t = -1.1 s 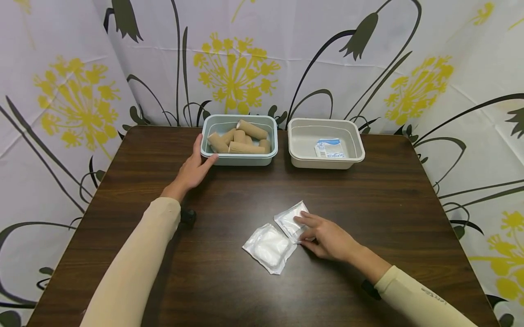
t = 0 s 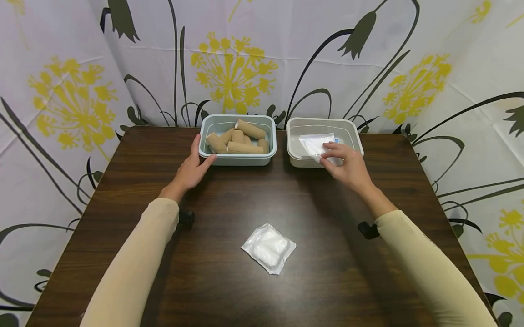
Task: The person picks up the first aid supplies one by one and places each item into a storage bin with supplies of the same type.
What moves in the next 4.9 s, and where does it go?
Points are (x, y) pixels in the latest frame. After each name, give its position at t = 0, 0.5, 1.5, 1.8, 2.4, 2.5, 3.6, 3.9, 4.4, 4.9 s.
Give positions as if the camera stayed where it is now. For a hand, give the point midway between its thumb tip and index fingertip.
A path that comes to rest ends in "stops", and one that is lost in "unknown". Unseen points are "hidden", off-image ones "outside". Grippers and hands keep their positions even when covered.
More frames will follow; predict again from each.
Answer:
small white gauze packet: (318, 146) (320, 137) (308, 149) stops
larger white gauze packet: (269, 248) (269, 248) (269, 248) (269, 248) (269, 248) (269, 248) (267, 249) (269, 242) (292, 200) (324, 149)
right hand: (310, 160) (310, 152) (306, 155) (298, 165) (260, 233) (257, 240) (256, 256) (260, 247) (283, 204) (312, 154)

